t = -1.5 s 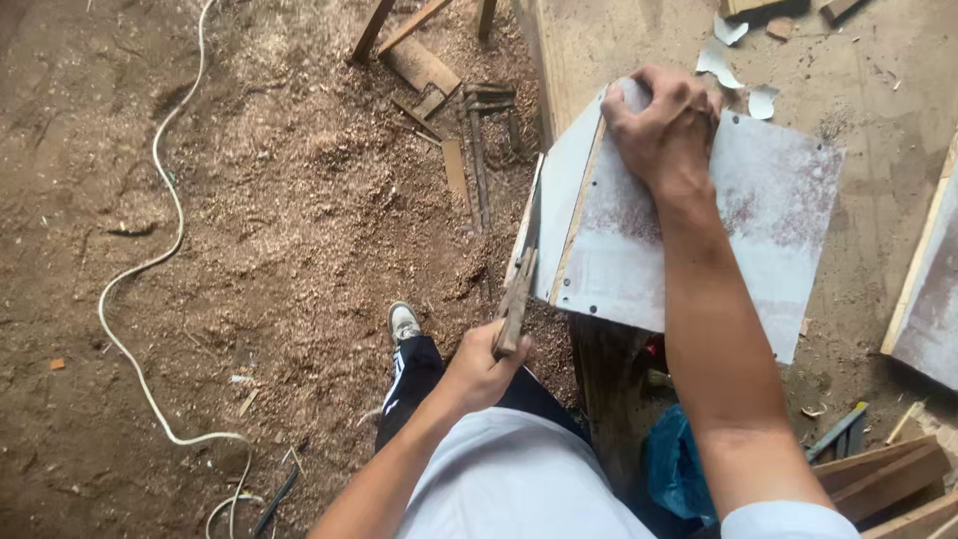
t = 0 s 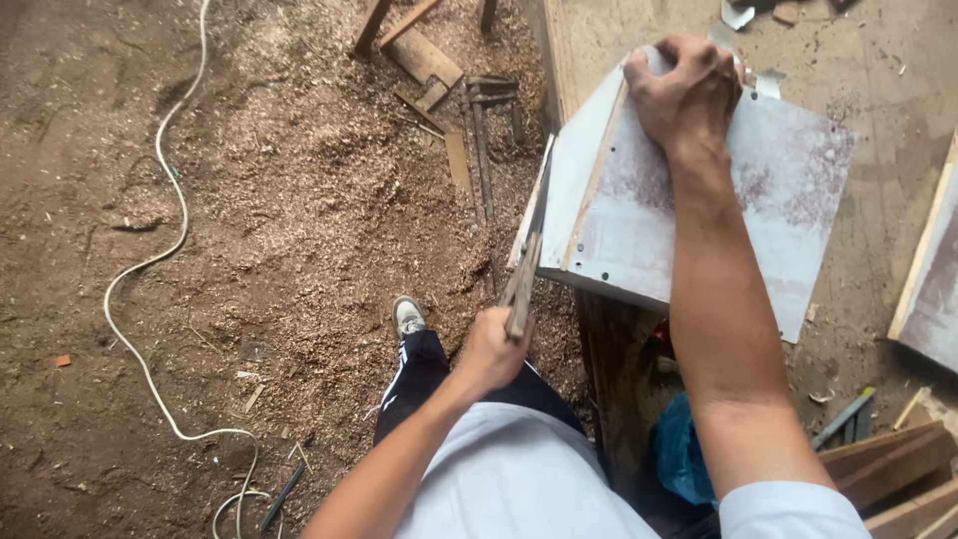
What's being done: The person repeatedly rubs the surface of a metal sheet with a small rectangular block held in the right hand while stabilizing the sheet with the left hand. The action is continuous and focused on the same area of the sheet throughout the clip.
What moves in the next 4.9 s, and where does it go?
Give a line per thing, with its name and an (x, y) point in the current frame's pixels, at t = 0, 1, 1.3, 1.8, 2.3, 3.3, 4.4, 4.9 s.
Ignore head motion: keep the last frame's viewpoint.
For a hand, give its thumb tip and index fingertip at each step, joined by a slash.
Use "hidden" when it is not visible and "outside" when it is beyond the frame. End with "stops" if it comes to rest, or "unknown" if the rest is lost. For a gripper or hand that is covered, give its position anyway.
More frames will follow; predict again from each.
wooden-handled hand saw: (525, 275) (517, 300) (530, 263) (522, 279) (522, 274) (522, 275) (535, 268) (530, 281)
left hand: (529, 318)/(515, 341) (522, 343)/(509, 362) (530, 320)/(519, 345) (530, 323)/(519, 349) (533, 318)/(522, 349) (532, 321)/(518, 346) (544, 322)/(534, 346) (545, 327)/(535, 353)
right hand: (641, 56)/(654, 51) (637, 62)/(644, 65) (637, 62)/(646, 64) (638, 63)/(646, 60) (635, 68)/(647, 66) (632, 57)/(641, 57) stops

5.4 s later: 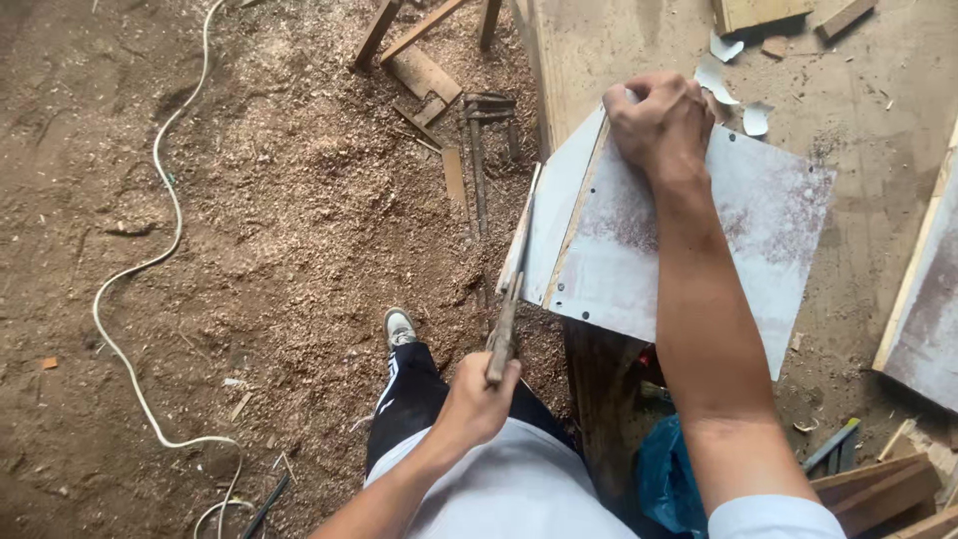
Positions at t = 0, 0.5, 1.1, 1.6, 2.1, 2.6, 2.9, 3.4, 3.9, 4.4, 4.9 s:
wooden-handled hand saw: (509, 311) (516, 323) (517, 294) (508, 299) (515, 251) (536, 274) (533, 279) (532, 279) (529, 283) (535, 297) (558, 331)
white-panelled wooden box: (686, 235) (691, 258) (688, 245) (684, 239) (688, 242) (696, 247) (696, 250) (695, 246) (685, 255) (703, 271) (726, 289)
left hand: (521, 356)/(510, 383) (525, 363)/(511, 384) (518, 335)/(514, 357) (513, 347)/(502, 375) (527, 289)/(520, 308) (536, 332)/(531, 326) (548, 338)/(536, 327) (543, 335)/(538, 324) (546, 341)/(539, 335) (555, 356)/(545, 346) (582, 388)/(581, 366)
right hand: (621, 88)/(625, 88) (618, 101)/(628, 100) (615, 93)/(616, 97) (612, 100)/(612, 115) (625, 97)/(621, 101) (619, 101)/(632, 101) (614, 103)/(629, 105) (612, 104)/(623, 107) (605, 111)/(612, 110) (602, 240)/(626, 193) (617, 363)/(613, 335)

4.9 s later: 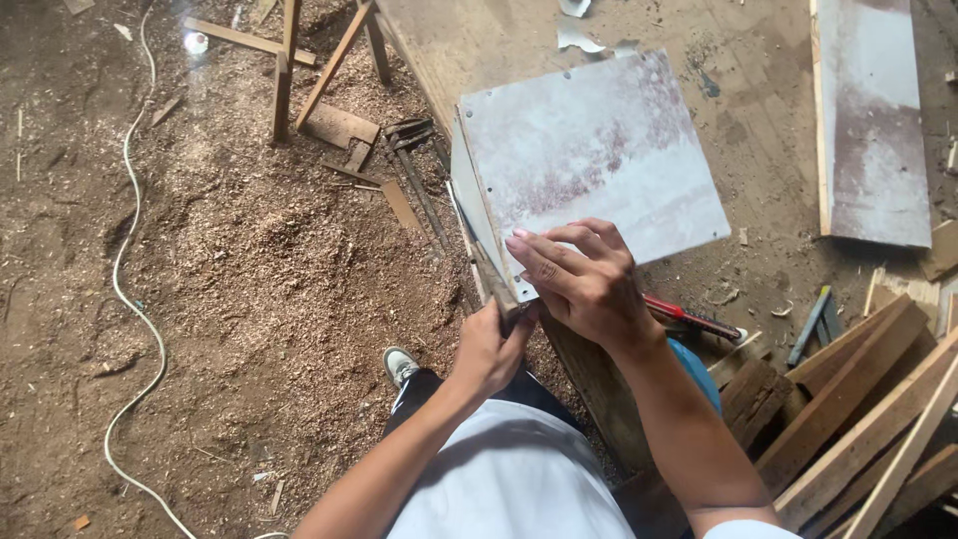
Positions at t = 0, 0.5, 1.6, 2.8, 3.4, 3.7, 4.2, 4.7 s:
wooden-handled hand saw: (491, 277) (518, 289) (533, 293) (549, 292) (544, 282) (539, 284) (538, 277) (551, 292)
white-panelled wooden box: (587, 168) (607, 166) (607, 164) (624, 164) (624, 152) (616, 165) stops
left hand: (530, 317)/(524, 299) (563, 342)/(548, 301) (572, 360)/(563, 311) (640, 176)/(644, 112) (645, 192)/(652, 120) (627, 206)/(641, 128) (624, 212)/(646, 134) (625, 216)/(648, 132)
right hand: (530, 270)/(511, 245) (558, 335)/(562, 308) (545, 340)/(573, 284) (561, 326)/(570, 316) (568, 310)/(579, 298) (562, 312)/(569, 304) (552, 310)/(570, 290) (568, 324)/(577, 316)

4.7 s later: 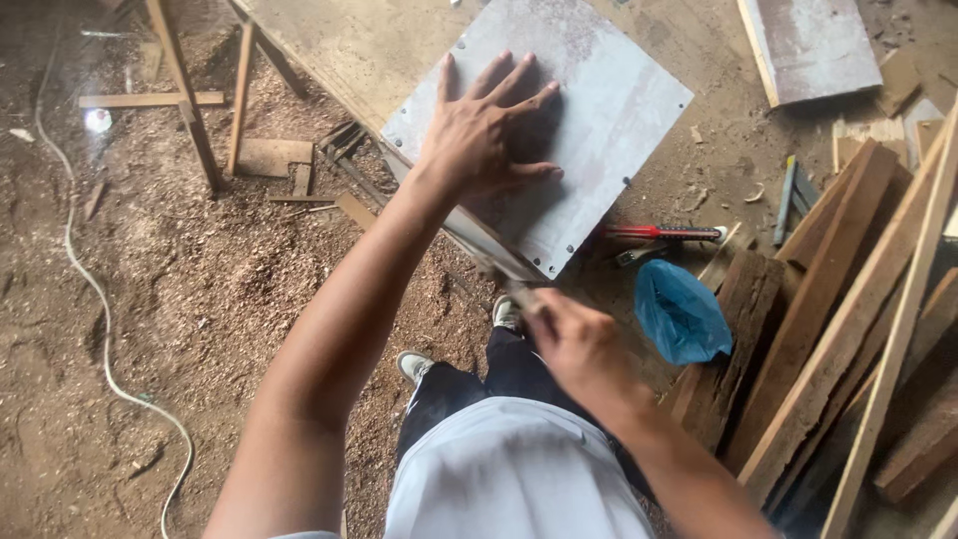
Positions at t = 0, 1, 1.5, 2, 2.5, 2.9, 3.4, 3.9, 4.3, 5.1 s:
wooden-handled hand saw: (506, 284) (536, 288) (512, 286) (503, 270) (495, 273) (503, 279) (521, 283) (574, 307) (547, 306) (526, 325)
right hand: (531, 312)/(540, 299) (561, 313)/(566, 298) (554, 317)/(560, 308) (528, 299)/(538, 290) (518, 298)/(528, 282) (525, 300)/(538, 297) (535, 304)/(550, 300) (607, 335)/(621, 344) (562, 330)/(579, 334) (541, 359)/(547, 362)

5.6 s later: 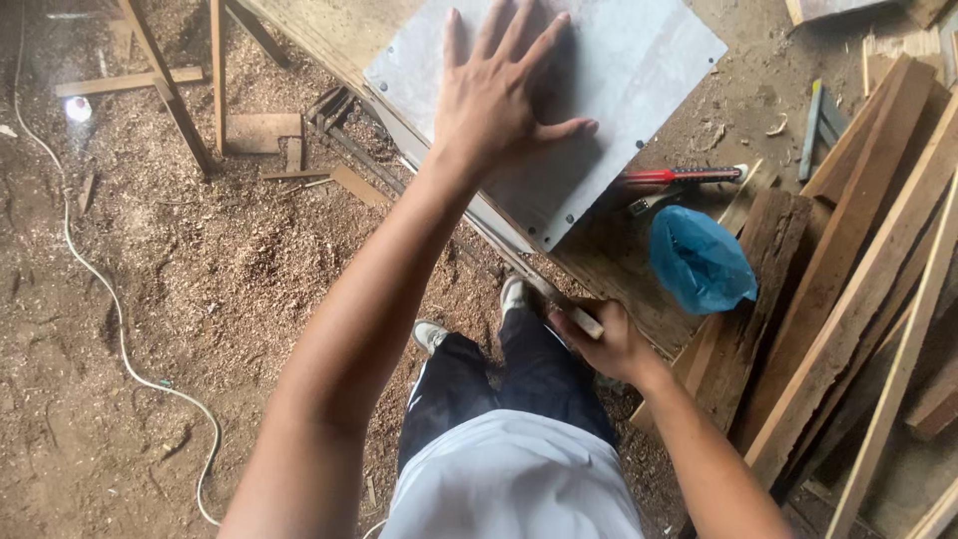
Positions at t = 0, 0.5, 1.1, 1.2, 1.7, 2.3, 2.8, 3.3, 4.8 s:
wooden-handled hand saw: (545, 289) (480, 263) (501, 258) (518, 266) (554, 285) (495, 266) (491, 264) (519, 281) (537, 268)
left hand: (593, 127)/(560, 3) (587, 135)/(558, 5) (571, 121)/outside (570, 117)/outside (563, 120)/outside (560, 135)/(522, 2) (559, 134)/(521, 2) (555, 140)/(520, 6) (550, 127)/outside
right hand: (554, 315)/(558, 315) (505, 297)/(517, 310) (523, 297)/(528, 304) (539, 304)/(547, 316) (564, 315)/(571, 329) (527, 309)/(531, 321) (526, 306)/(526, 318) (535, 317)/(540, 328) (556, 309)/(574, 322)

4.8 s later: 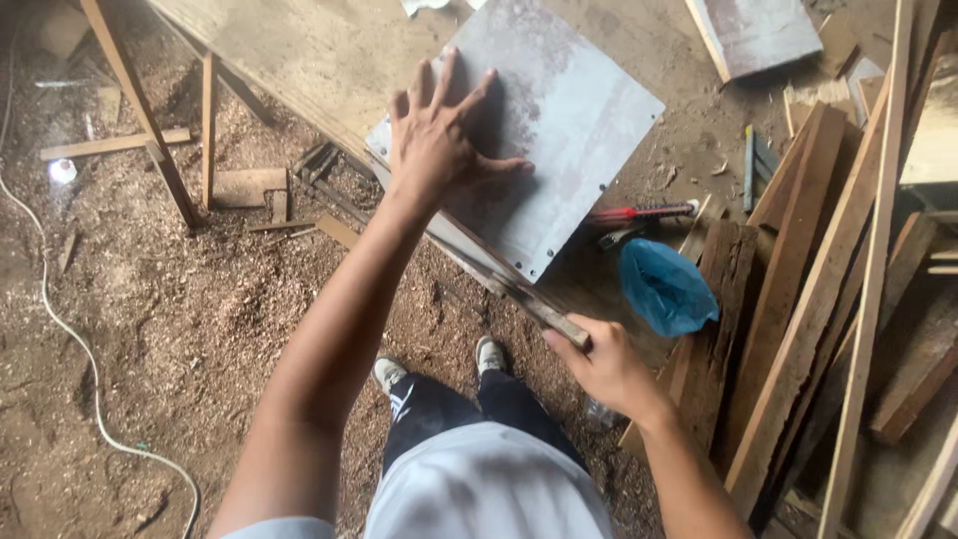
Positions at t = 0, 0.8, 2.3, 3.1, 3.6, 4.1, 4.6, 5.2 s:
wooden-handled hand saw: (528, 302) (543, 318) (540, 311) (512, 306) (522, 303) (543, 316) (498, 297) (528, 311)
right hand: (549, 340)/(567, 351) (558, 352)/(568, 354) (552, 335)/(559, 342) (539, 337)/(548, 342) (542, 332)/(549, 339) (559, 353)/(571, 360) (513, 321)/(523, 328) (546, 342)/(549, 345)

